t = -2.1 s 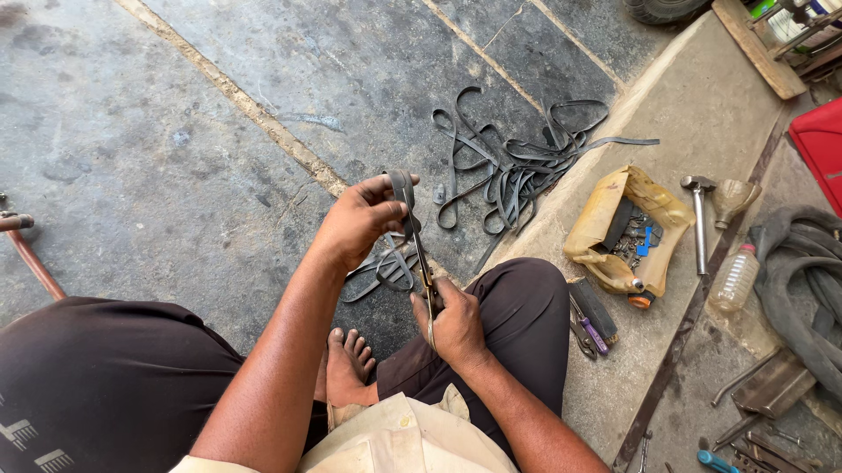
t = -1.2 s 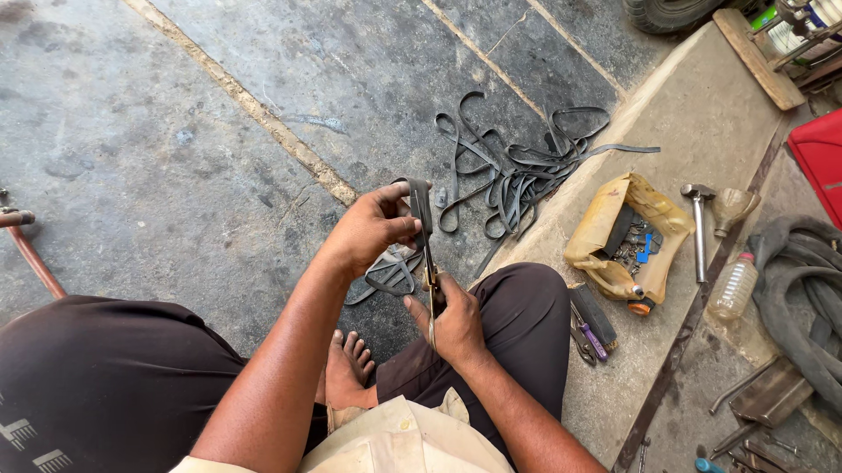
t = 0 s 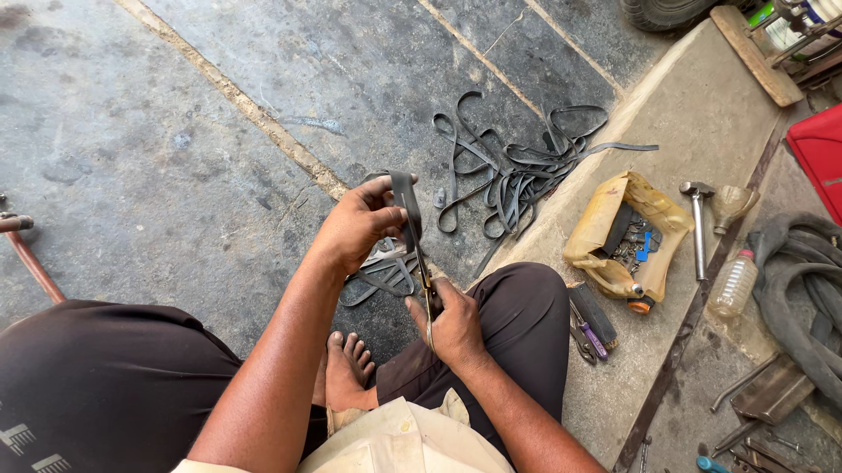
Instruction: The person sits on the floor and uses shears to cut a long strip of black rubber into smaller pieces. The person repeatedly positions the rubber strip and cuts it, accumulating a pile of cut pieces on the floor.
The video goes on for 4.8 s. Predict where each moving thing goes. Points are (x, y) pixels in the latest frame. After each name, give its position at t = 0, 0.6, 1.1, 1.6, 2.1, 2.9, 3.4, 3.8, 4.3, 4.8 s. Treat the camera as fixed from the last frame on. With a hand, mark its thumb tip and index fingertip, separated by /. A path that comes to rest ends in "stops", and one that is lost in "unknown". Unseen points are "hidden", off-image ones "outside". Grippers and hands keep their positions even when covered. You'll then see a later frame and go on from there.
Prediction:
left hand: (407, 217)/(415, 182) (404, 209)/(413, 183) (408, 218)/(417, 187) (412, 225)/(421, 189) (411, 224)/(418, 197) (411, 219)/(413, 186) (415, 225)/(410, 213) (407, 207)/(403, 210) (406, 207)/(402, 211) (411, 212)/(407, 216)

